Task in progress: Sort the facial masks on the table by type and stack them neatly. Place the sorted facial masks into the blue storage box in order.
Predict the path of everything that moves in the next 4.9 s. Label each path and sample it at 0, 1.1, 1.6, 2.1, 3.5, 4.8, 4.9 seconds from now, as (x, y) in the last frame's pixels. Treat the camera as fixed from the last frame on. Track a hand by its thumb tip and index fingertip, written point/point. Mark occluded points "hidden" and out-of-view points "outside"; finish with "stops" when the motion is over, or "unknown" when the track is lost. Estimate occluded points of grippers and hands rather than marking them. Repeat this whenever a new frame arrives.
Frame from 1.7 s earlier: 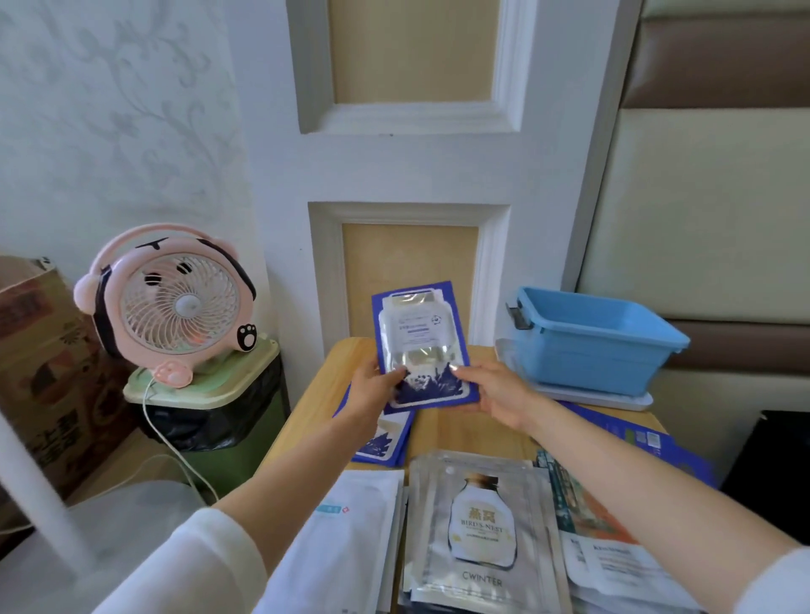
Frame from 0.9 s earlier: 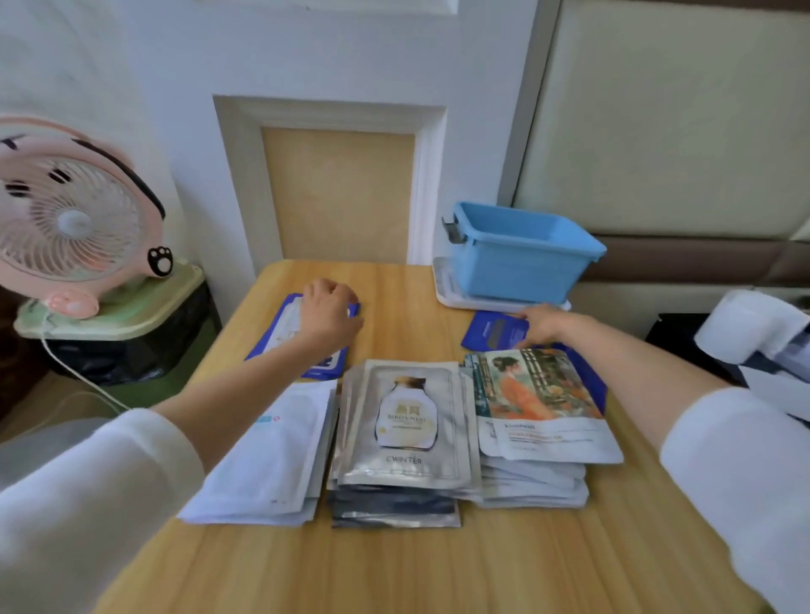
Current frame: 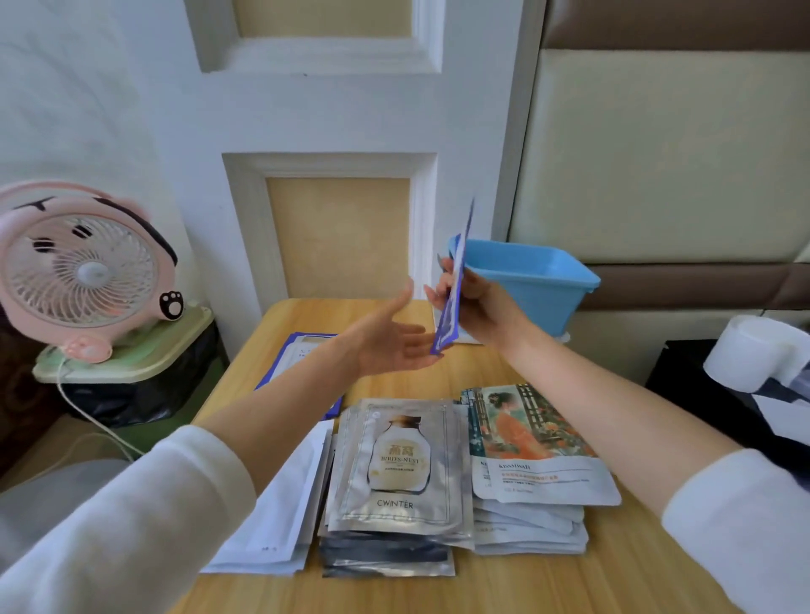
blue facial mask packet: (454, 281) (325, 372) (315, 388) (315, 388) hidden hidden hidden
blue facial mask packet: (565, 392) (547, 367) (400, 283) (348, 325) (305, 359) stops
blue storage box: (525, 286) (525, 286) (525, 286) (525, 286) (508, 299) (458, 303) (456, 321)
white box lid: (471, 337) (471, 337) (471, 337) (471, 337) (478, 352) (444, 389) (444, 389)
left hand: (415, 284)/(435, 330) (296, 375)/(275, 359) (319, 286)/(370, 314) (317, 344)/(312, 343) (437, 299)/(446, 263) (401, 348)/(390, 313) (398, 369)/(389, 324)
right hand: (448, 283)/(438, 271) (580, 333)/(571, 333) (455, 274)/(461, 268) (424, 275)/(402, 300) (458, 369)/(455, 347) (518, 348)/(553, 318) (511, 365)/(531, 340)

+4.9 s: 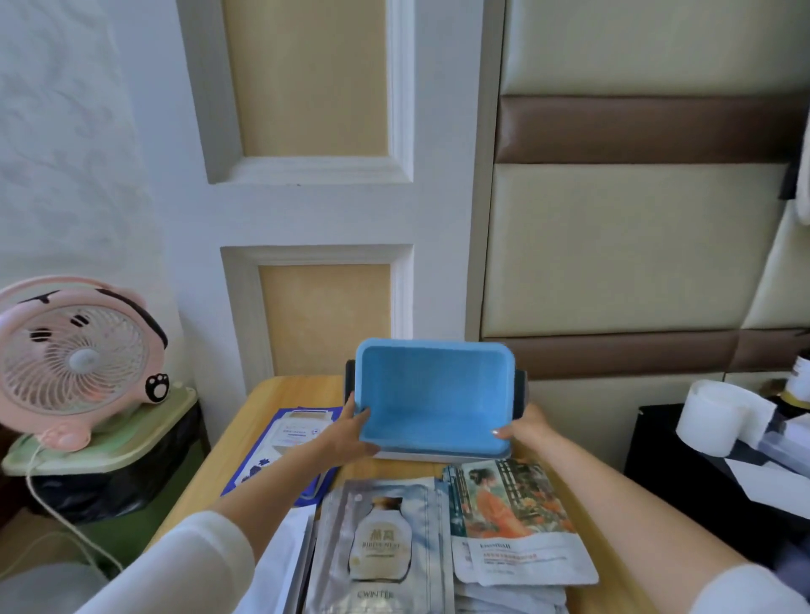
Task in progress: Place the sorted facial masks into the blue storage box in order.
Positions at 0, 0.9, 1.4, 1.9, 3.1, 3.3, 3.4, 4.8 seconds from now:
stack of blue facial mask packets: (286, 451) (286, 451) (286, 451) (285, 463) (440, 576) (504, 473) (514, 442) (491, 452)
stack of silver mask packets: (381, 548) (381, 548) (381, 548) (381, 548) (381, 548) (377, 573) stops
left hand: (380, 447)/(371, 401) (371, 386)/(368, 363) (374, 434)/(370, 414) (300, 456)/(251, 458) (406, 518)/(406, 465) (460, 594)/(446, 488) (473, 520)/(455, 471) (424, 483)/(422, 442)
right hand: (490, 439)/(508, 413) (508, 391)/(509, 391) (493, 432)/(500, 417) (525, 387)/(512, 366) (485, 449)/(484, 424) (525, 435)/(521, 415) (529, 420)/(528, 401) (512, 440)/(519, 434)

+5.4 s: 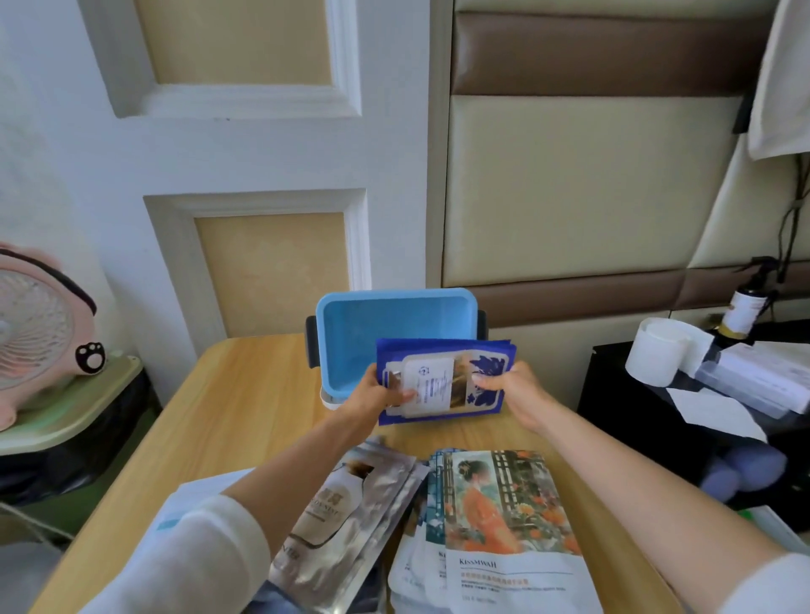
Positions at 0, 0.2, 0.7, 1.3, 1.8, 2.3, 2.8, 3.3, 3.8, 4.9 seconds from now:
stack of blue facial mask packets: (444, 380) (443, 380) (443, 378) (442, 394) (404, 360) (396, 362) (391, 351) (424, 396) (431, 387) (378, 335)
left hand: (415, 403)/(402, 378) (412, 405)/(400, 380) (408, 397)/(393, 371) (400, 386)/(389, 358) (346, 356)/(348, 355) (346, 368)/(355, 365) (343, 355)/(347, 352) (397, 408)/(389, 390) (407, 413)/(390, 387) (334, 373)/(315, 366)
right hand: (469, 387)/(471, 376) (467, 398)/(471, 383) (471, 385)/(477, 372) (480, 385)/(482, 367) (456, 345)/(454, 346) (453, 367)/(443, 371) (456, 366)/(448, 358) (462, 395)/(461, 369) (459, 410)/(462, 390) (438, 373)/(418, 365)

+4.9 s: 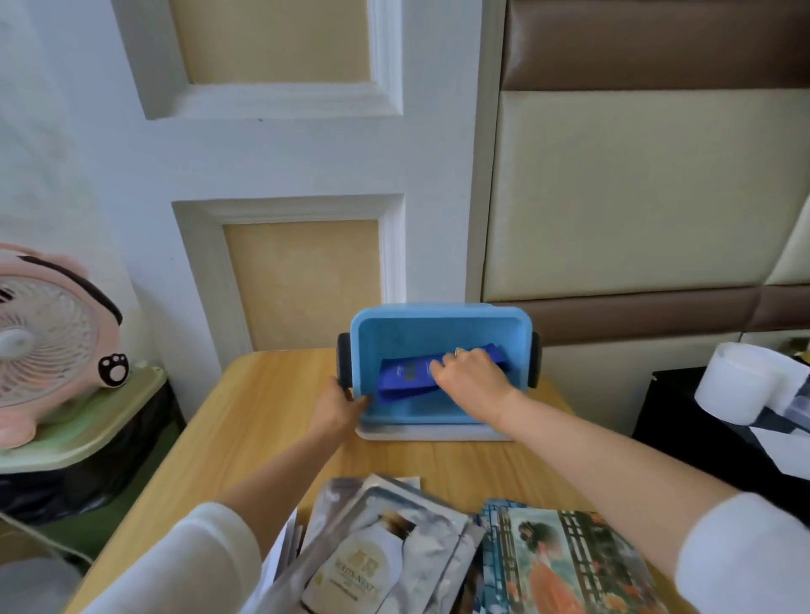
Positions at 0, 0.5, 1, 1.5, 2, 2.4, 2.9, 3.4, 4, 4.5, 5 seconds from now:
stack of blue facial mask packets: (433, 372) (417, 386) (449, 472) stops
stack of orange illustrated mask packets: (570, 563) (570, 563) (570, 563) (556, 584) (570, 611) outside (598, 460) (517, 400) (484, 406) (478, 397) (471, 433)
stack of silver mask packets: (373, 557) (373, 557) (373, 557) (367, 587) outside outside outside outside (362, 610) stops
left hand: (366, 397)/(345, 388) (366, 406)/(348, 385) (384, 512)/(386, 446) outside/(419, 521) outside outside (551, 532)/(526, 413) (469, 547)/(418, 501) (356, 369)/(450, 388) (448, 428)/(416, 379) (445, 465)/(417, 406)
right hand: (485, 403)/(462, 393) (413, 419)/(426, 373) (457, 446)/(454, 423) (545, 571)/(525, 511) (525, 575)/(543, 543) outside/(552, 591) (675, 469)/(607, 419) (548, 392)/(560, 370) (540, 401)/(523, 376) (515, 410)/(531, 391) (504, 447)/(516, 407)

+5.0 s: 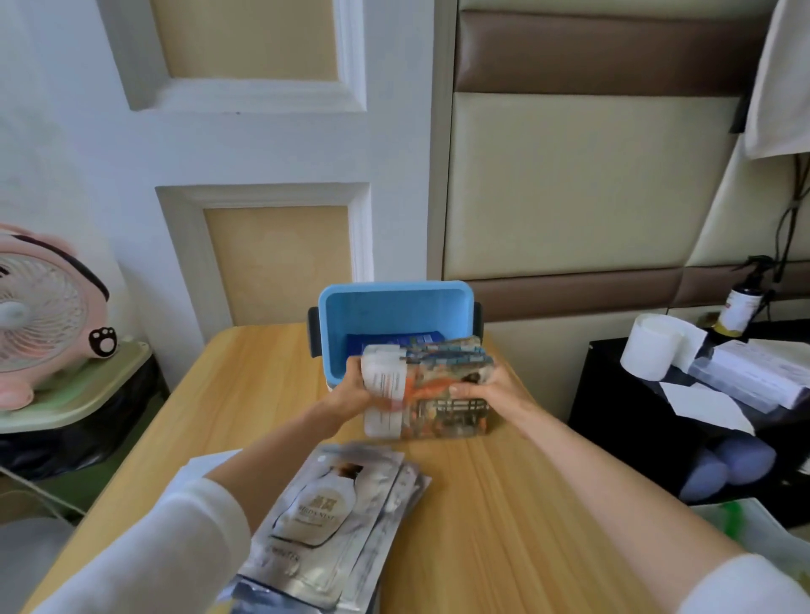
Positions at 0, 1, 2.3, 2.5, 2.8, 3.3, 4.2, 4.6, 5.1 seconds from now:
stack of orange illustrated mask packets: (427, 389) (423, 372) (406, 379) (409, 374) (413, 382) (419, 371) (408, 396) (416, 381) (421, 384)
left hand: (399, 407)/(378, 363) (395, 399)/(391, 361) (405, 390)/(388, 359) (408, 382)/(385, 344) (416, 381)/(384, 337) (416, 403)/(397, 363) (378, 415)/(371, 373) (394, 424)/(380, 376) (401, 414)/(386, 376)
right hand: (446, 389)/(459, 361) (445, 397)/(462, 351) (401, 381)/(416, 349) (407, 378)/(422, 339) (413, 396)/(426, 347) (427, 394)/(432, 368) (437, 414)/(449, 376) (442, 424)/(451, 375) (447, 412)/(451, 369)

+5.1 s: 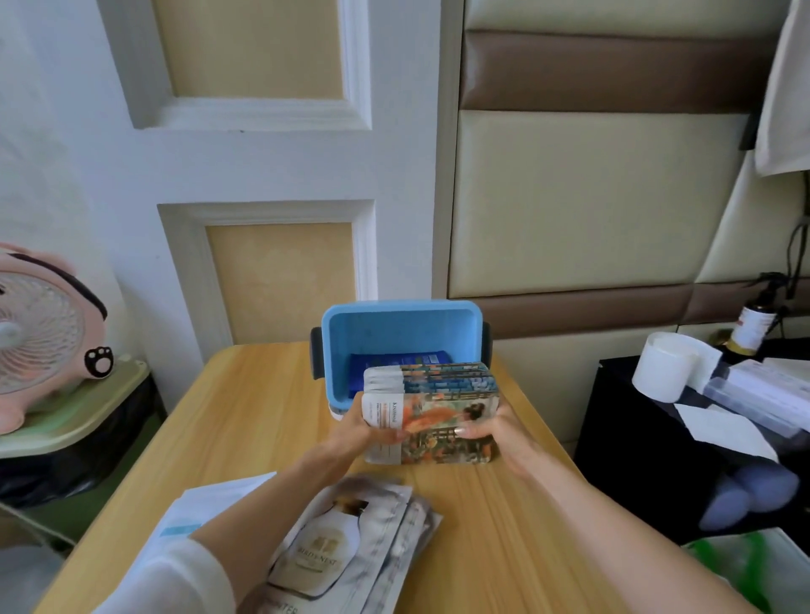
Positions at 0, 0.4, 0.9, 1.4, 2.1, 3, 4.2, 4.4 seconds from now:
stack of orange illustrated mask packets: (429, 413) (431, 419) (430, 420) (421, 359) (401, 357) (401, 364) stops
stack of silver mask packets: (335, 547) (335, 547) (335, 547) (335, 547) (335, 547) (335, 547) (347, 565) (365, 552)
left hand: (408, 442)/(391, 401) (408, 435)/(387, 395) (388, 431)/(382, 399) (349, 369)/(355, 368) (347, 379)/(359, 355) (392, 405)/(388, 335) outside/(356, 487) outside/(369, 490)
right hand: (457, 440)/(460, 392) (455, 436)/(463, 396) (477, 429)/(470, 388) (473, 364)/(471, 359) (447, 376)/(437, 352) (397, 345)/(393, 339) (326, 483)/(368, 488) (344, 495)/(380, 493)

